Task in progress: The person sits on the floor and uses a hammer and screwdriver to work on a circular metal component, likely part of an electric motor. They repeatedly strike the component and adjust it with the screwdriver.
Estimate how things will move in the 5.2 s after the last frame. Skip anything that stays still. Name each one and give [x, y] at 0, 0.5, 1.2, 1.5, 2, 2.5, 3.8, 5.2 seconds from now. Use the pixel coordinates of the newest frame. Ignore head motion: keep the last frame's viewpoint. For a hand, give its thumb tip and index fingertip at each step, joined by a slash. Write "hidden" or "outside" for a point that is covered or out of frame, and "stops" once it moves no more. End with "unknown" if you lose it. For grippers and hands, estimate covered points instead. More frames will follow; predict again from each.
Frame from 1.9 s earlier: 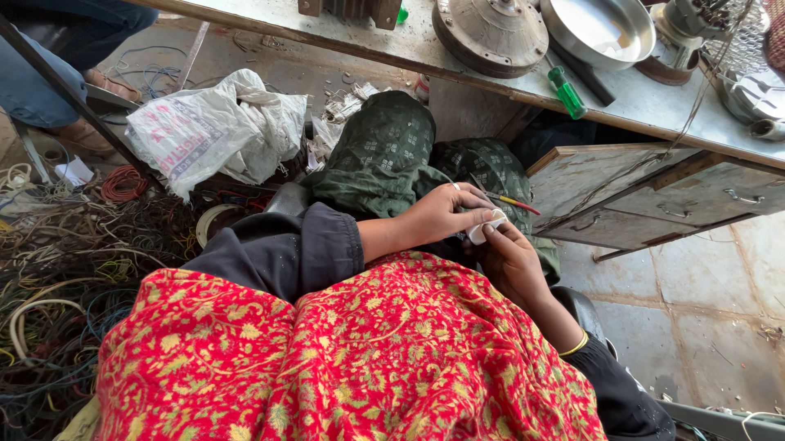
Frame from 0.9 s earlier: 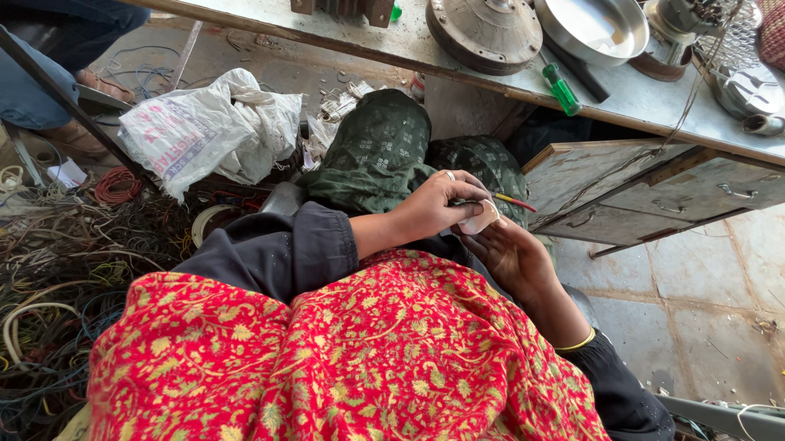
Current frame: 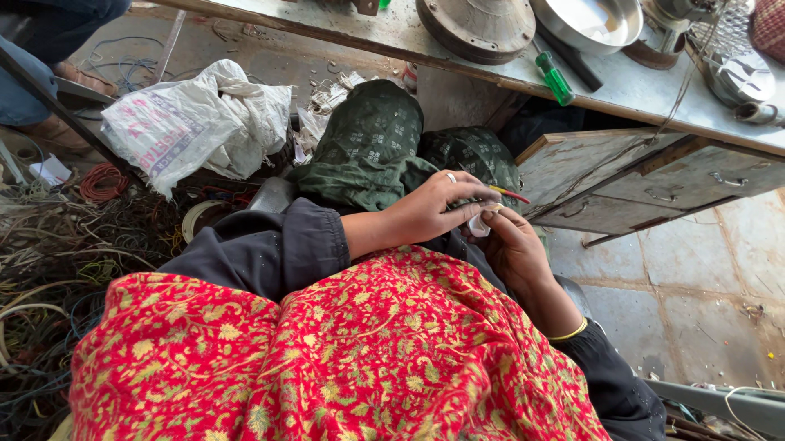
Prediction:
small crumpled white paper: [480, 223] [466, 225] [472, 227] [480, 220] [470, 223] [465, 233] [464, 232] [466, 218]
left hand: [484, 211]/[497, 198] [480, 216]/[488, 210] [476, 220]/[480, 210] [475, 213]/[476, 199] [471, 231]/[449, 230] [463, 235]/[445, 231] [459, 231]/[452, 230] [461, 223]/[462, 217]
right hand: [492, 215]/[478, 211] [488, 224]/[470, 211] [488, 224]/[470, 209] [492, 219]/[475, 209] [482, 221]/[469, 217] [470, 230]/[461, 239] [473, 226]/[459, 240] [467, 225]/[459, 227]

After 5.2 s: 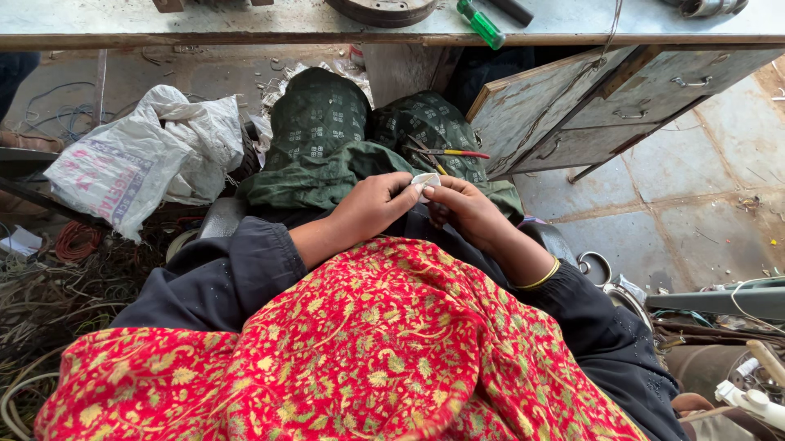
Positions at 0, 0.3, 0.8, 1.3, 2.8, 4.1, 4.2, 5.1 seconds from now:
small crumpled white paper: [426, 184] [427, 189] [421, 182] [424, 185] [429, 198] [415, 186] [417, 190] [406, 184]
left hand: [417, 191]/[421, 183] [415, 195]/[425, 187] [412, 181]/[422, 190] [414, 189]/[426, 193] [417, 197]/[427, 204] [406, 175]/[414, 184] [406, 177]/[414, 188] [394, 172]/[403, 185]
right hand: [430, 190]/[424, 194] [430, 192]/[420, 194] [435, 195]/[417, 196] [432, 194]/[420, 196] [433, 195]/[420, 206] [428, 173]/[426, 186] stops

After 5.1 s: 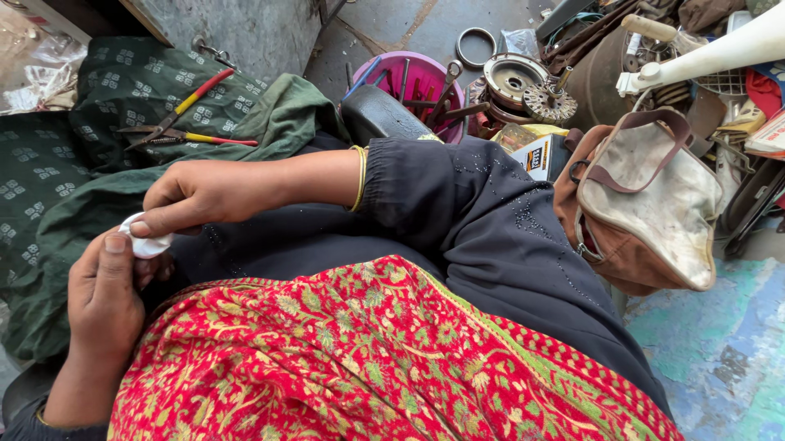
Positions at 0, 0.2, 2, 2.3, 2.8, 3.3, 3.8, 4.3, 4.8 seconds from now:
small crumpled white paper: [147, 238] [163, 231] hidden hidden hidden hidden hidden hidden hidden
left hand: [115, 239]/[153, 230] [137, 231]/[166, 238] outside outside outside outside outside outside outside
right hand: [147, 219]/[179, 235] [172, 217]/[213, 214] [33, 7]/outside outside outside outside outside outside outside

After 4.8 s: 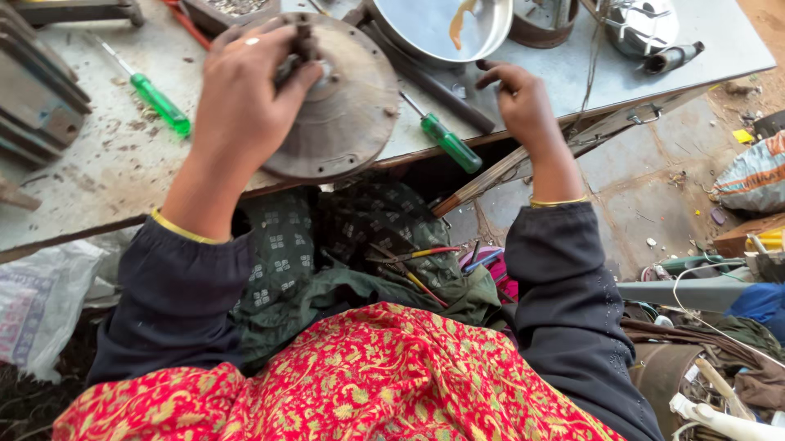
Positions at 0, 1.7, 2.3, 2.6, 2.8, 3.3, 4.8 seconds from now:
round steel bowl: [439, 22] outside hidden hidden hidden hidden hidden
long green-handled screwdriver with yellow sleeve: [442, 135] [442, 135] [442, 135] [442, 135] [442, 135] [431, 104] [441, 58]
round metal motor part with shaft: [321, 98] [281, 92] [288, 98] [290, 98] [296, 94] [289, 90] [270, 87]
left hand: [317, 63]/[302, 41] [291, 60]/[281, 42] [292, 65]/[274, 38] [292, 63]/[276, 31] [297, 59]/[277, 28] [295, 58]/[276, 38] [282, 61]/[264, 50]
right hand: [494, 80]/[474, 76] [470, 56]/[481, 38] unknown

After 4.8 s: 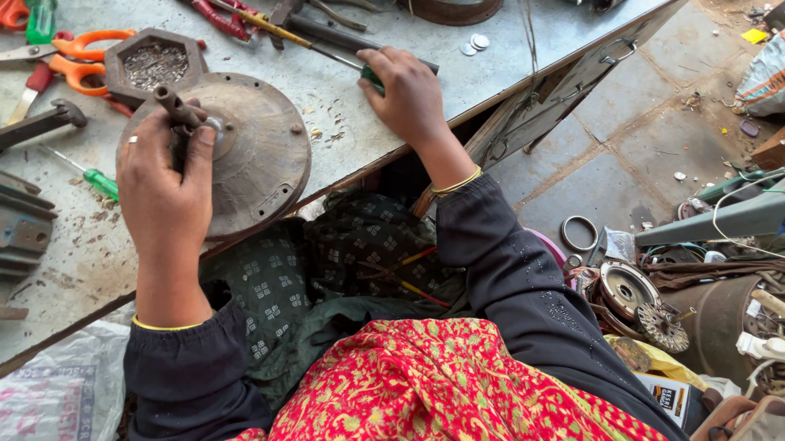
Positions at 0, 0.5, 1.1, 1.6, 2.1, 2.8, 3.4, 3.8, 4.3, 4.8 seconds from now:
silver coin: [480, 40] [480, 40] [472, 40] [467, 40] [480, 34] [493, 21] [478, 32] [481, 33] [468, 42] [472, 28]
silver coin: [469, 49] [469, 49] [469, 49] [469, 49] [469, 49] [469, 49] [469, 49] [469, 49] [455, 47] [464, 31]
right hand: [361, 81]/[366, 56] [352, 85]/[359, 67] [455, 30]/[439, 24] [485, 38]/[470, 26] [491, 20]/[489, 12] [491, 22]/[487, 5] [475, 37]/[485, 26] [475, 24]/[478, 21] [457, 47]/[463, 30] [473, 21]/[484, 10]

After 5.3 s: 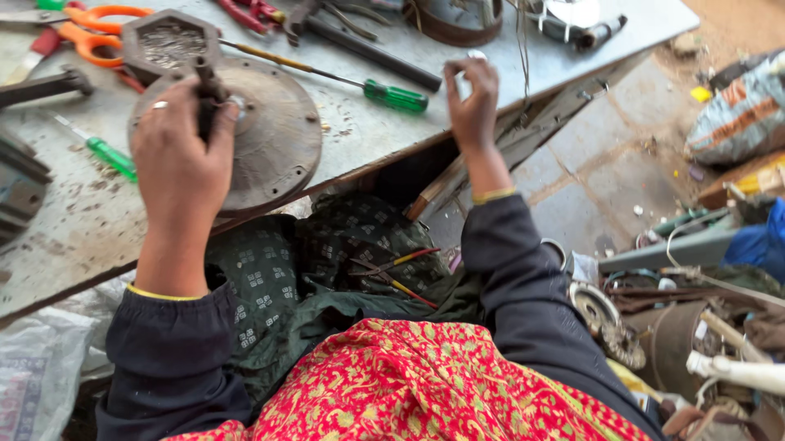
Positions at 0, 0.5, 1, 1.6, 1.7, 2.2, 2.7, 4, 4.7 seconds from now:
claw hammer with dark handle: [365, 50] [365, 50] [365, 50] [360, 21] [376, 5] [431, 112] [523, 65] [464, 80] [539, 129]
round metal motor part with shaft: [235, 130] [232, 132] [231, 136] [229, 136] [230, 138] [227, 133] [219, 131] [237, 133] [239, 131]
left hand: [229, 107]/[208, 96] [230, 102]/[201, 83] [227, 104]/[206, 86] [228, 103]/[214, 95] [229, 103]/[213, 94] [225, 97]/[208, 85] [220, 94]/[202, 82] [243, 147]/[177, 73] [239, 103]/[211, 77]
right hand: [440, 63]/[443, 60] [371, 104]/[376, 91] [374, 70]/[381, 53] [382, 61]/[394, 49] [390, 67]/[396, 58] [432, 186]/[445, 141] [459, 174]/[485, 126] [461, 162]/[484, 100] [451, 210]/[467, 158]

